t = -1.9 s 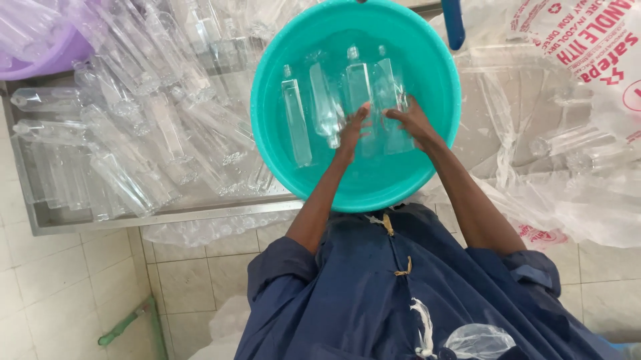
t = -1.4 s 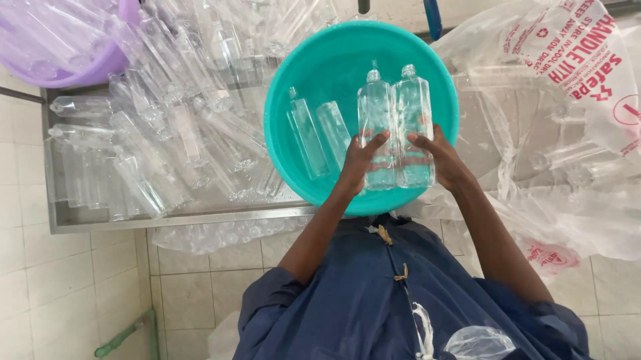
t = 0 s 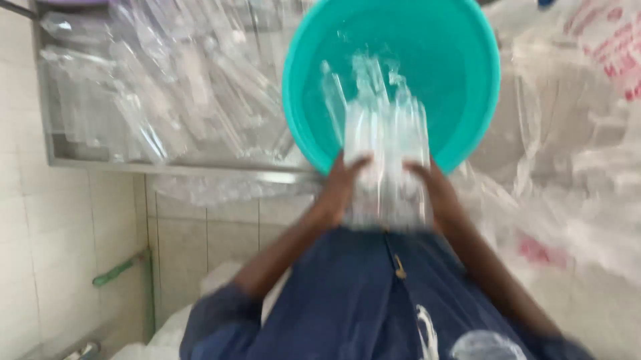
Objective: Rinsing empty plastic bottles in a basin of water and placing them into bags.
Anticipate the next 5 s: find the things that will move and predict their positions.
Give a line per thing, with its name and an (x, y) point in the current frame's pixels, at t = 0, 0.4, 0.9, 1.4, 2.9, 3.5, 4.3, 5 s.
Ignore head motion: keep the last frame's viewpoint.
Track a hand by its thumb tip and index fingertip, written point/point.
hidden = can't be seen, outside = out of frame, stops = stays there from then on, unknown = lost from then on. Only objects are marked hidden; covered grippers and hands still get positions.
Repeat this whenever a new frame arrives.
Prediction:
clear plastic bottle: (364, 160) (363, 163) (371, 171) (366, 142) (364, 158) (355, 181) (322, 168) (270, 118)
clear plastic bottle: (407, 162) (405, 159) (412, 172) (407, 142) (406, 162) (408, 179) (415, 159) (300, 103)
left hand: (381, 158)/(375, 142) (373, 167)/(373, 155) (381, 167)/(374, 155) (383, 149)/(377, 139) (370, 148)/(356, 138) (352, 169)/(384, 179) (298, 148)/(339, 156) (255, 117)/(266, 111)
right hand: (416, 171)/(412, 158) (414, 171)/(406, 165) (422, 171)/(412, 178) (417, 154)/(407, 161) (410, 145)/(392, 154) (422, 170)/(397, 165) (432, 150)/(376, 151) (297, 108)/(326, 89)

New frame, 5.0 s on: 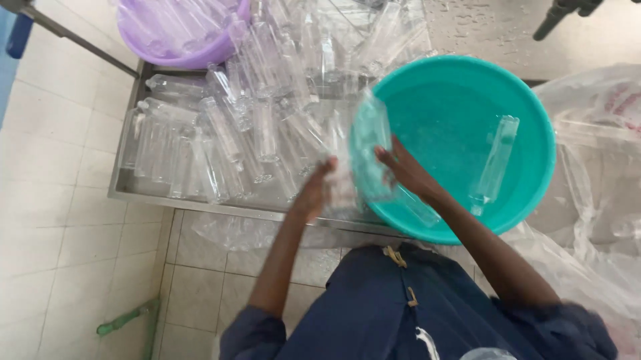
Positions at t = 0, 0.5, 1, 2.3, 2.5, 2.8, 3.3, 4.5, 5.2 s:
clear plastic bottle: (416, 205) (416, 205) (416, 205) (427, 151) (425, 150) (423, 148) (422, 150) (431, 148) (427, 145)
clear plastic bottle: (496, 163) (496, 163) (485, 156) (444, 150) stops
left hand: (333, 157)/(333, 155) (326, 101)/(301, 80) (354, 138)/(335, 123) (434, 153)/(401, 134) stops
right hand: (376, 151)/(392, 139) (449, 189)/(452, 171) (493, 166)/(476, 147) (440, 150)/(457, 148) (438, 151)/(456, 150) (437, 150)/(452, 147) stops

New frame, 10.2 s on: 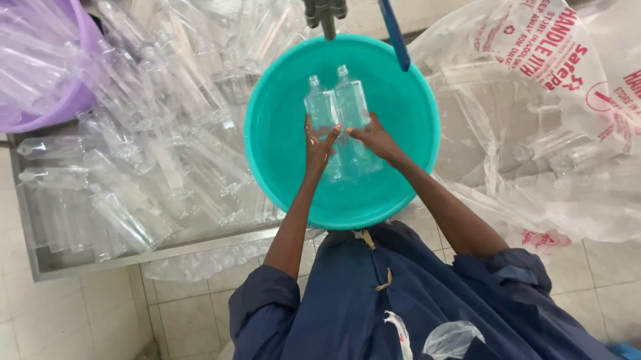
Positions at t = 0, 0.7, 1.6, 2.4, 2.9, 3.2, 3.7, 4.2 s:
clear plastic bottle: (324, 125) (327, 156) (331, 174) (324, 208) (311, 196) (305, 188) (310, 188) (314, 193)
clear plastic bottle: (354, 118) (364, 147) (369, 168) (371, 195) (357, 187) (348, 179) (348, 180) (349, 190)
left hand: (338, 125)/(306, 114) (321, 152)/(311, 143) (338, 176)/(321, 162) (326, 179)/(319, 168) (316, 171)/(311, 164) (310, 184)/(316, 170) (308, 180)/(304, 170) (312, 175)/(322, 170)
right hand: (345, 129)/(361, 113) (359, 142)/(355, 141) (364, 174)/(367, 161) (364, 175)/(355, 186) (339, 165)/(333, 181) (345, 180)/(337, 182) (346, 209)/(347, 177) (342, 210)/(339, 178)

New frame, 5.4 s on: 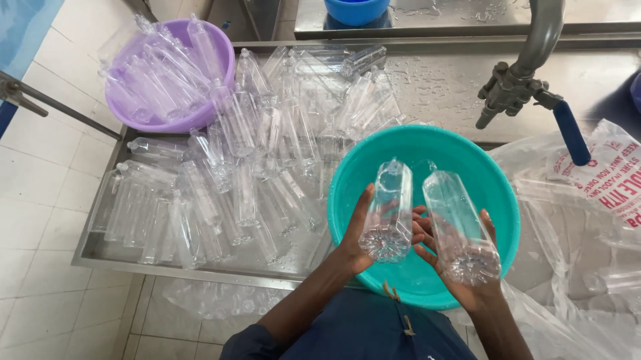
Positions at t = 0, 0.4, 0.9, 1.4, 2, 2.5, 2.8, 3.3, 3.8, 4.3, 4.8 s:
clear plastic bottle: (389, 210) (384, 214) (330, 193) (302, 108) hidden hidden hidden hidden hidden hidden hidden
clear plastic bottle: (459, 225) (446, 227) (398, 225) (337, 95) hidden hidden hidden hidden hidden hidden hidden
large plastic bag with red print: (576, 240) (576, 240) (576, 240) (576, 240) (576, 240) (576, 240) (629, 265) outside outside outside outside
clear plastic bottle: hidden hidden hidden hidden hidden hidden hidden (588, 250) (588, 250) (550, 246) (633, 240)
left hand: (371, 188)/(414, 203) (360, 195)/(406, 208) (312, 182)/(346, 187) (320, 121)/(284, 95) (326, 136)/(315, 109) (423, 215)/(424, 200) (591, 281)/(595, 266) (571, 257)/(557, 226) (527, 281)/(531, 246) (522, 250)/(474, 238) (592, 272)/(552, 237)
right hand: (480, 211)/(425, 211) (464, 211)/(415, 216) (414, 207)/(387, 214) (375, 134)/(370, 124) (515, 283)/(505, 271) (587, 313)/(602, 310) outside outside outside outside outside

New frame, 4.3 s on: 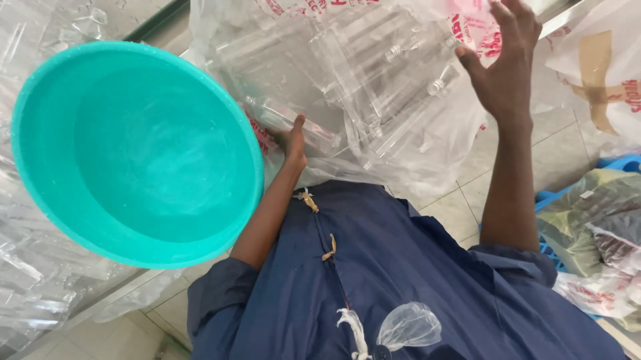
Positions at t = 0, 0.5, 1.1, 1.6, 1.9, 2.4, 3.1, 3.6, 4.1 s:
clear plastic bottle: (294, 125) (317, 112) (405, 130) (401, 153) (331, 188) (120, 255) (27, 323) stops
clear plastic bottle: hidden hidden hidden (368, 101) (356, 146) (1, 323) stops
clear plastic bottle: (409, 120) (409, 120) (428, 124) (435, 128) (418, 142) (101, 231) (86, 262) (81, 250) (66, 242)
left hand: (302, 117)/(265, 126) (338, 129)/(302, 104) (412, 139)/(399, 112) (392, 159)/(401, 127) (300, 193)/(327, 140) (119, 244)/(127, 192) (144, 189)/(167, 170) (156, 185)/(155, 152) (154, 186)/(134, 165)
right hand: (461, 44)/(487, 2) (415, 154)/(434, 151) (436, 131)/(418, 134) (415, 136)/(410, 134) (367, 157)/(385, 150) (211, 205)/(229, 142) (215, 219)/(203, 190) (226, 219)/(219, 181) (228, 194)/(208, 193)

